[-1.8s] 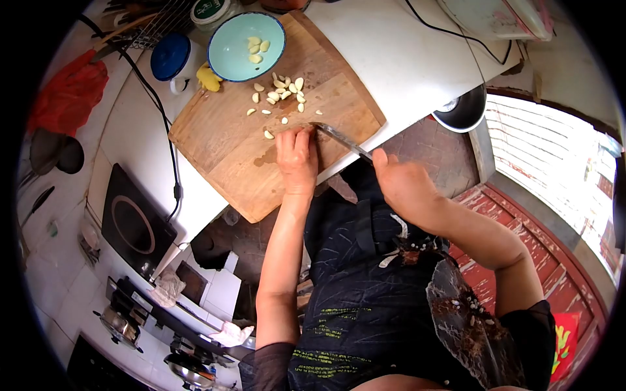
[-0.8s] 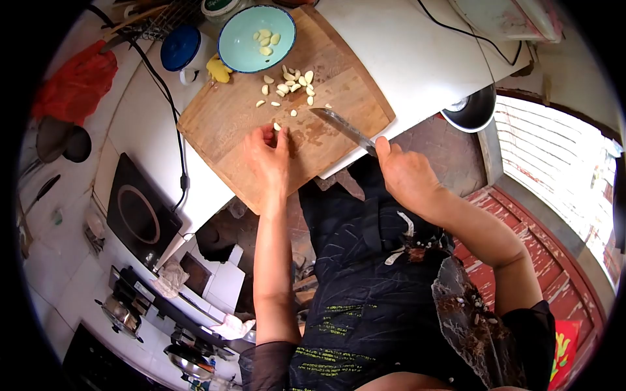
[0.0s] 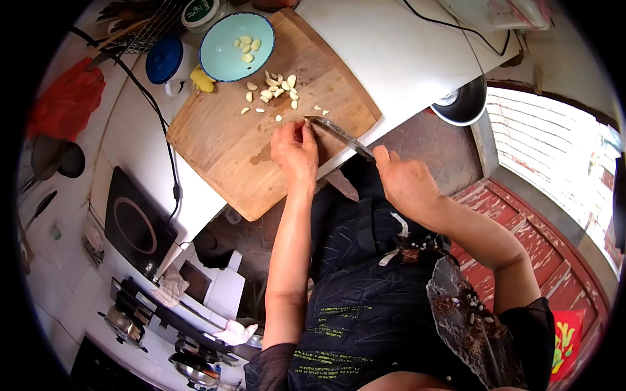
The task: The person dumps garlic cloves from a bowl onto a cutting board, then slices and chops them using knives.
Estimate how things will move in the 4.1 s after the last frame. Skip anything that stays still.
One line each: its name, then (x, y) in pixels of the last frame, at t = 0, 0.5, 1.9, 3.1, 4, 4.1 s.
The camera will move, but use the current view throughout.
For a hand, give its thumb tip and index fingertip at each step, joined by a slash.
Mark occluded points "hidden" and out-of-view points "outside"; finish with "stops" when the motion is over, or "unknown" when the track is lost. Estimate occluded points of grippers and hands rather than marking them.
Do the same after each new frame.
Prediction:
steel kitchen knife: (348, 140) (338, 135) (359, 131) (355, 133) (352, 145) (353, 145)
peeled garlic clove: (305, 121) hidden (226, 52) stops
peeled garlic clove: hidden hidden (310, 113) (304, 125) (309, 129) (308, 129)
left hand: (305, 125)/(302, 126) (305, 126)/(300, 128) (306, 130)/(305, 123) (305, 134)/(304, 130) (314, 138)/(311, 133) (314, 137)/(311, 133)
right hand: (388, 169)/(388, 165) (378, 163)/(376, 157) (397, 164)/(396, 155) (396, 164)/(394, 156) (393, 175)/(392, 166) (394, 175)/(393, 167)

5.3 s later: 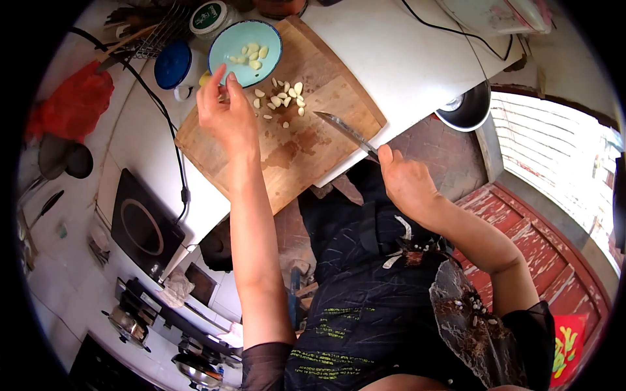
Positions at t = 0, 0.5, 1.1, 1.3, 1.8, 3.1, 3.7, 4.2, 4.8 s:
steel kitchen knife: (354, 137) (354, 135) (360, 141) (359, 144) (360, 146) (360, 138) (361, 143) (361, 150) (357, 149)
peeled garlic clove: (298, 87) (300, 86) (315, 125) (315, 127) (317, 126) hidden hidden hidden hidden
peeled garlic clove: hidden hidden hidden hidden hidden (303, 104) (319, 134) (320, 137) hidden
left hand: (232, 75)/(228, 71) (300, 91)/(295, 85) (314, 131)/(309, 127) (317, 131)/(312, 129) (319, 131)/(313, 132) (299, 106)/(302, 99) (320, 141)/(317, 134) (317, 147)/(317, 143) (316, 148)/(319, 142)
right hand: (391, 167)/(390, 160) (390, 169)/(390, 160) (396, 173)/(394, 165) (395, 176)/(394, 167) (398, 173)/(397, 169) (396, 169)/(396, 159) (398, 174)/(397, 166) stops

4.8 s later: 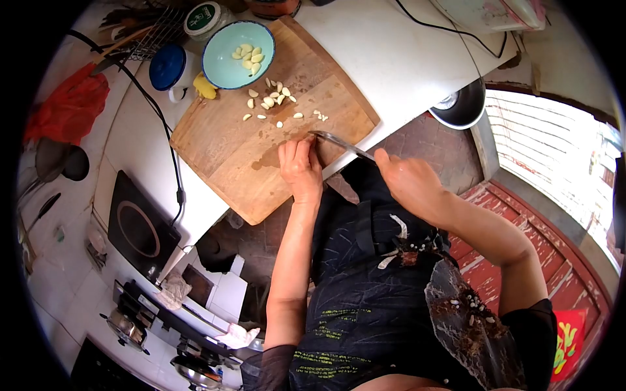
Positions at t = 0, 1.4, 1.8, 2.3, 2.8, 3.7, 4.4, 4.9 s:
steel kitchen knife: (350, 148) (348, 140) (352, 141) (350, 148) (343, 146) (343, 139) stops
peeled garlic clove: hidden hidden (307, 131) hidden hidden (294, 121) (281, 122) (287, 125)
left hand: (309, 147)/(312, 141) (277, 86)/(274, 86) (306, 137)/(304, 134) (305, 144)/(307, 136) (308, 143)/(307, 135) (291, 127)/(293, 107) (273, 128)/(282, 107) (281, 128)/(281, 118)
right hand: (393, 176)/(390, 168) (387, 168)/(385, 159) (388, 166)/(387, 158) (392, 172)/(390, 165) (379, 173)/(380, 164) (377, 166)/(377, 158) (377, 159)/(375, 151) (379, 160)/(377, 153)

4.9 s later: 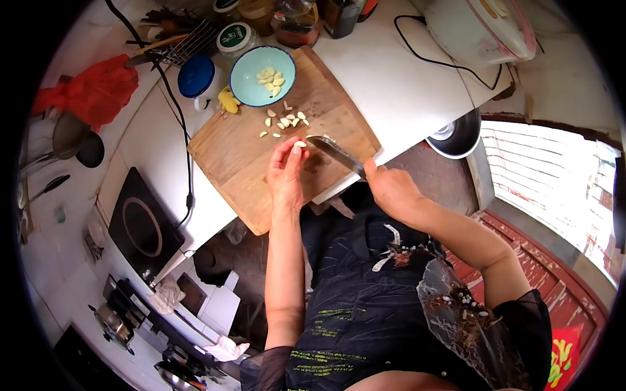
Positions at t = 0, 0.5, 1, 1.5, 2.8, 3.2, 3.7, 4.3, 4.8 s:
peeled garlic clove: (300, 144) (308, 152) (314, 152) (316, 156) (310, 154) hidden hidden hidden hidden
peeled garlic clove: (271, 112) (271, 112) (271, 112) (271, 112) (271, 112) (271, 112) (271, 114) (316, 148) (316, 150)
left hand: (296, 146)/(296, 137) (306, 154)/(303, 151) (312, 160)/(312, 155) (311, 162)/(314, 158) (306, 163)/(309, 158) (251, 113)/(250, 106) (272, 114)/(269, 111) (313, 158)/(313, 151) (313, 159)/(314, 153)
right hand: (377, 180)/(376, 173) (375, 181)/(376, 173) (373, 180)/(373, 173) (389, 187)/(386, 176) (385, 183)/(381, 175) (384, 182)/(381, 173) (379, 182)/(381, 175) (383, 184)/(383, 175) (387, 188)/(385, 178)

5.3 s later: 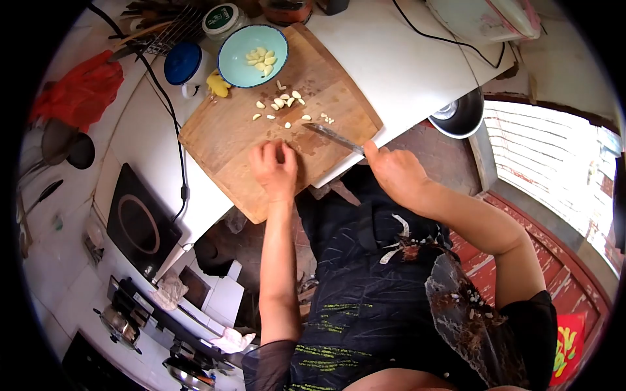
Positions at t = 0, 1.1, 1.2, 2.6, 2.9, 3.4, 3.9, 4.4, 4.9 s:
peeled garlic clove: (256, 116) (273, 124) (283, 123) hidden hidden hidden hidden hidden hidden
peeled garlic clove: hidden hidden (261, 138) (261, 138) (262, 136) (232, 86) hidden hidden hidden
left hand: (286, 145)/(281, 141) (266, 128)/(269, 119) (277, 127)/(280, 121) (290, 147)/(287, 143) (263, 140)/(259, 138) (232, 91)/(230, 87) (237, 114)/(233, 104) (236, 104)/(233, 99) (260, 107)/(264, 99)
right hand: (381, 164)/(378, 155) (383, 163)/(382, 155) (388, 165)/(385, 155) (376, 163)/(374, 154) (377, 166)/(373, 157) (370, 173)/(366, 163) (366, 164)/(364, 156) (379, 167)/(377, 157) (379, 166)/(378, 157)

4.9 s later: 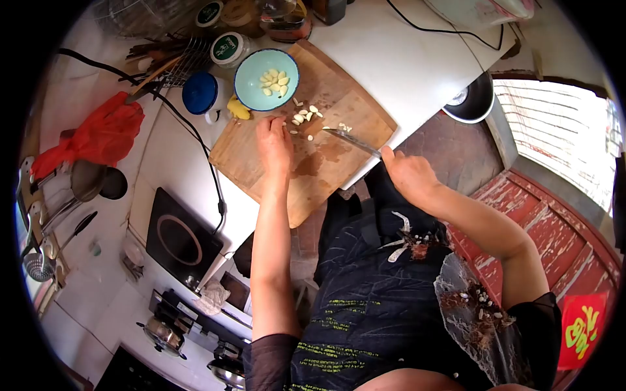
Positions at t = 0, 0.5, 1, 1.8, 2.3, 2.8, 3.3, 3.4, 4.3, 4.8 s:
steel kitchen knife: (359, 144) (362, 145) (364, 146) (364, 146) (363, 145) (363, 144) (364, 144) (364, 144) (369, 151) (366, 155)
peeled garlic clove: (285, 122) (325, 139) (308, 135) (281, 134) (257, 84) stops
peeled garlic clove: hidden hidden hidden (300, 118) (300, 118) (307, 124) (306, 138) (304, 140) (336, 143) (337, 146)
left hand: (282, 125)/(284, 118) (324, 143)/(321, 141) (301, 138)/(308, 126) (274, 139)/(279, 133) (288, 125)/(283, 120) (310, 130)/(305, 125) (304, 146)/(301, 131) (302, 147)/(299, 132) (335, 149)/(331, 147) (337, 153)/(333, 148)
right hand: (397, 168)/(395, 160) (400, 169)/(398, 159) (399, 169)/(397, 160) (400, 170)/(397, 160) (399, 170)/(396, 160) (399, 169)/(396, 160) (399, 168)/(396, 159) (399, 168)/(396, 160) (404, 176)/(402, 167) (402, 181)/(398, 173)

